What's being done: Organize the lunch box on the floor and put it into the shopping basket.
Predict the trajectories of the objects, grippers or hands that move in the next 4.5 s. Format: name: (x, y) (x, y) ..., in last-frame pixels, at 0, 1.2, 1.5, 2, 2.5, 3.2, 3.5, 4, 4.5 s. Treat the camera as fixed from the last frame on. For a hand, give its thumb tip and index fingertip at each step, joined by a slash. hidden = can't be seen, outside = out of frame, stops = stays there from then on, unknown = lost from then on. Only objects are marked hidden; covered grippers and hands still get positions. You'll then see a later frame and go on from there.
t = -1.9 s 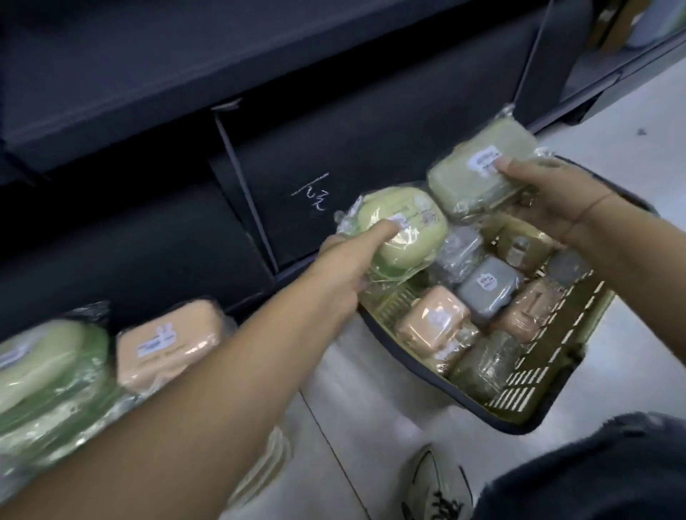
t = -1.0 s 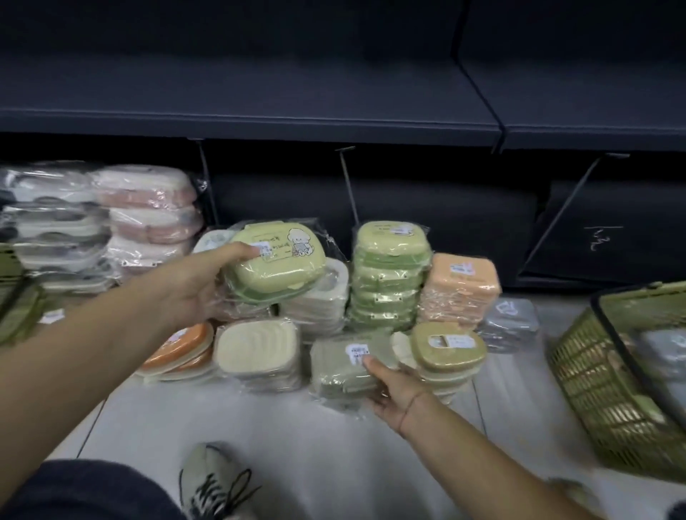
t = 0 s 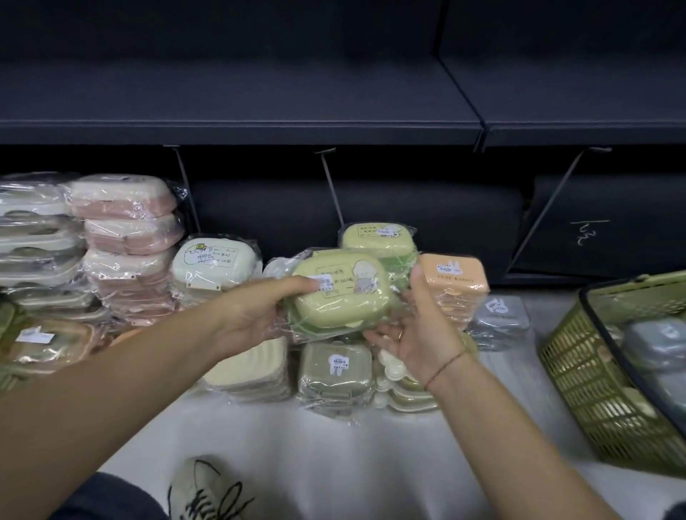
light green cartoon lunch box: (339, 292) (375, 226) stops
peach rectangular lunch box: (645, 348) (645, 348) (645, 348) (586, 342) (600, 381) (645, 367) (671, 297) (424, 265) (447, 276)
blue-gray rectangular lunch box: (659, 341) (659, 341) (659, 341) (653, 337) (644, 342) outside outside (532, 289) (523, 290)
left hand: (323, 289)/(323, 292) (447, 318)/(407, 311) outside/(634, 340) (641, 340)/(591, 327) (644, 377)/(587, 366) (674, 379)/(615, 342) (682, 311)/(644, 294) (425, 274)/(420, 265) (436, 270)/(425, 257)
right hand: (405, 270)/(376, 285) (548, 218)/(553, 228) outside (669, 328)/outside (650, 341)/outside outside outside (553, 290)/(540, 299) (544, 287)/(542, 295)

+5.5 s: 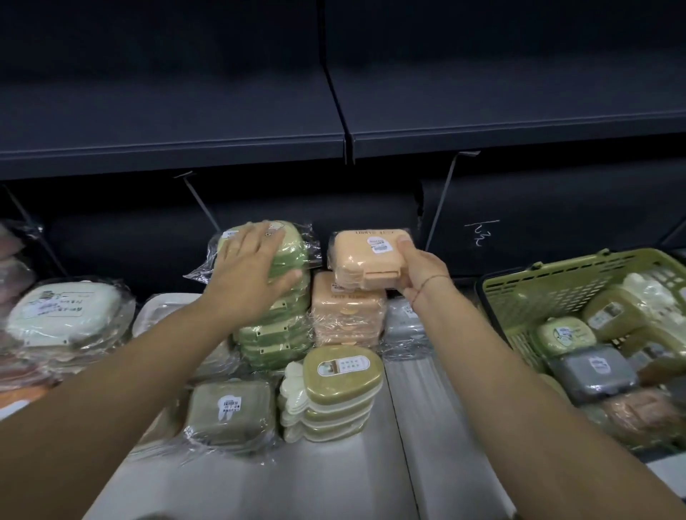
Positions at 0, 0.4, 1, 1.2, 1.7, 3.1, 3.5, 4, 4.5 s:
peach rectangular lunch box: (371, 257) (348, 267) (353, 264) stops
gray-green rectangular lunch box: (592, 432) (592, 432) (592, 432) (592, 432) (587, 428) (309, 338) (249, 390) (237, 407) (236, 422)
blue-gray rectangular lunch box: outside outside outside outside outside (416, 303) (412, 307) (413, 306) (422, 308)
left hand: (300, 267)/(280, 223) (298, 277)/(278, 232) (521, 294)/(486, 261) (612, 350)/(578, 329) (615, 442)/(552, 433) (322, 382)/(292, 298) (261, 427)/(245, 347) (241, 436)/(230, 351) (534, 385)/(504, 327)
right hand: (393, 239)/(394, 251) (362, 255)/(389, 255) (539, 250)/(538, 271) outside outside (436, 325)/(431, 287) (414, 330)/(423, 277) (412, 316)/(426, 276) (612, 277)/(608, 269)

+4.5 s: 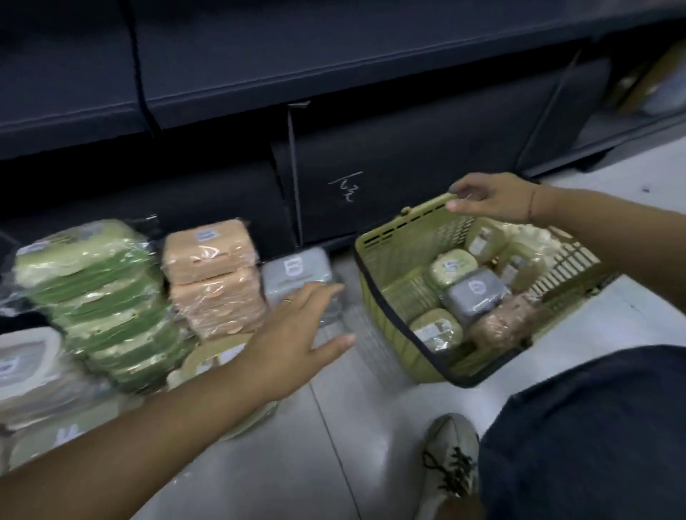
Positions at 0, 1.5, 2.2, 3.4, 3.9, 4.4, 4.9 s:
olive carrot-shaped lunch box: (435, 332) (383, 257) (161, 364) (166, 410) (211, 342) (223, 349) (218, 358)
blue-gray rectangular lunch box: (476, 294) (462, 206) (294, 252) (290, 256) stops
left hand: (362, 335)/(349, 282) (393, 258)/(368, 257) (114, 369)/(129, 356) (93, 392)/(135, 384) (94, 435)/(77, 403) (106, 462)/(83, 413) (234, 394)/(233, 356)
right hand: (444, 207)/(448, 199) (483, 197)/(465, 192) (307, 238)/(313, 244) (147, 427)/(160, 380) (230, 334)/(236, 337) (224, 340)/(252, 325) (331, 269)/(334, 277)

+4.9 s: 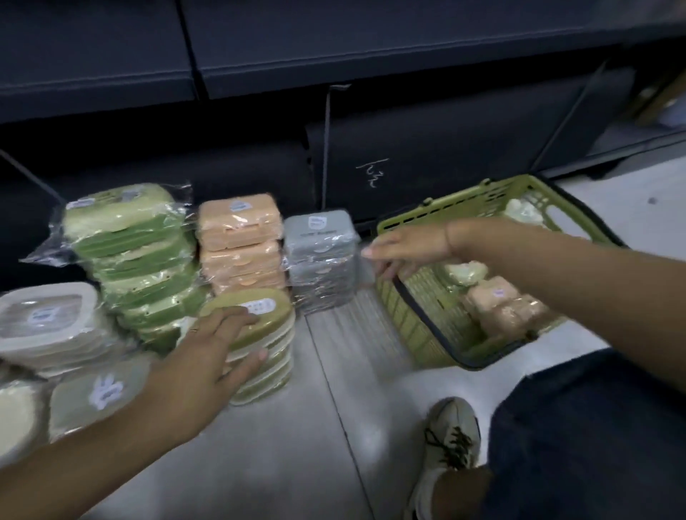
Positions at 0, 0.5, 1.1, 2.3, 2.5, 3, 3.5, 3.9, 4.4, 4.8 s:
peach rectangular lunch box: (517, 315) (517, 315) (517, 314) (250, 181) (245, 182) (239, 199) stops
olive carrot-shaped lunch box: (524, 268) (525, 266) (507, 271) (426, 181) (378, 203) (342, 242) (280, 328) (240, 304) (238, 297) (241, 296)
left hand: (275, 349)/(266, 319) (502, 288)/(478, 303) (526, 299)/(501, 322) (257, 193)/(224, 166) (242, 187)/(214, 164) (241, 202)/(242, 164) (262, 301)/(269, 283) (185, 293)/(200, 307) (159, 394)/(138, 370) (160, 397)/(137, 370)
right hand: (362, 247)/(361, 256) (536, 248)/(561, 234) (520, 263)/(533, 254) (468, 105)/(447, 143) (400, 129)/(391, 157) (358, 181)/(347, 204) (255, 240)/(264, 270) (223, 315)/(251, 302) (238, 281)/(260, 288) (242, 281)/(272, 275)

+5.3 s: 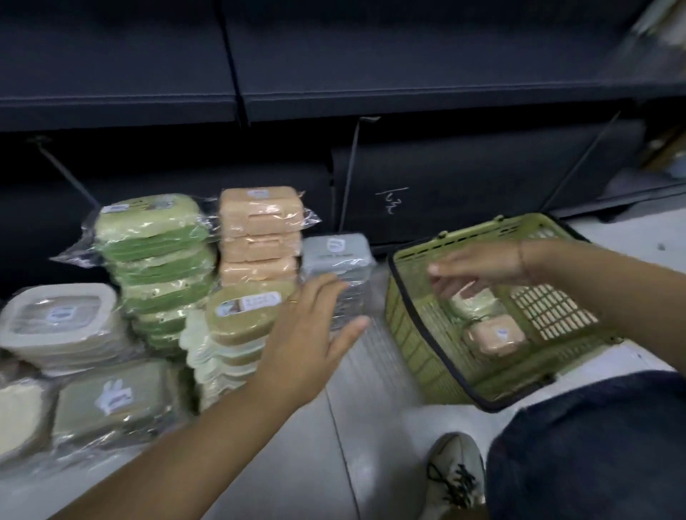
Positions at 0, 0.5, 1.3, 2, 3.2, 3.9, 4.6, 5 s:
light green cartoon lunch box: (474, 302) (474, 302) (468, 295) (479, 275) (60, 240) (107, 229) (160, 205) (155, 198)
peach rectangular lunch box: (495, 335) (496, 330) (489, 334) (484, 326) (254, 185) stops
left hand: (368, 312)/(349, 284) (480, 300)/(455, 296) (468, 285)/(459, 300) (485, 265)/(458, 272) outside/(34, 233) outside/(66, 229) (72, 362)/(71, 333) (91, 351)/(74, 315)
right hand: (417, 269)/(425, 278) (497, 330)/(506, 310) (480, 315)/(506, 327) (494, 313)/(485, 327) (265, 156)/(288, 181) (84, 197)/(101, 219) (134, 187)/(176, 218) (152, 182)/(184, 229)

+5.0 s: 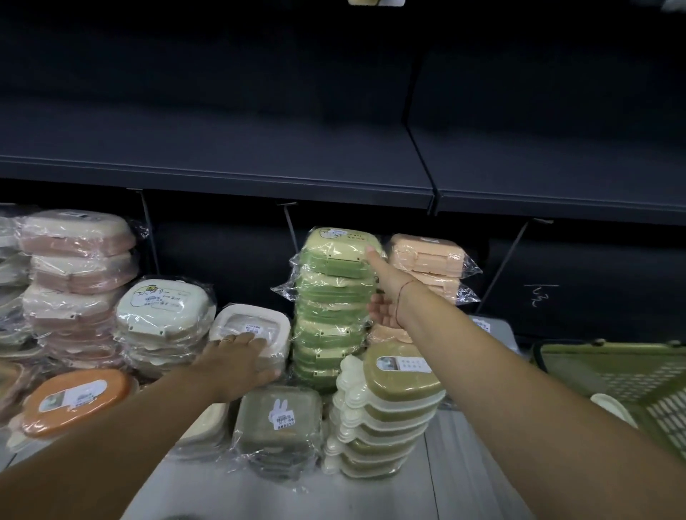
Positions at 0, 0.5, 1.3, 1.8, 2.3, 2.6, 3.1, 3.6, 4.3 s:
olive carrot-shaped lunch box: (613, 410) (613, 410) (574, 435) outside (506, 339) (415, 334) (403, 352) (405, 347) (417, 350)
green shopping basket: (622, 407) (622, 407) (622, 407) (622, 407) (622, 407) (622, 407) (622, 407) (622, 407) outside
left hand: (282, 368)/(267, 333) (577, 419)/(550, 390) (610, 408)/(577, 379) (625, 338)/(593, 351) (487, 327)/(482, 336) (393, 329)/(356, 311) (320, 456)/(295, 391) (345, 388)/(318, 346) (636, 463)/(570, 387)
right hand: (365, 247)/(367, 285) (655, 366)/(657, 381) (586, 419)/(603, 429) outside (574, 352)/(555, 272) (488, 321)/(453, 326) (432, 357)/(431, 356) (451, 339)/(456, 349) outside

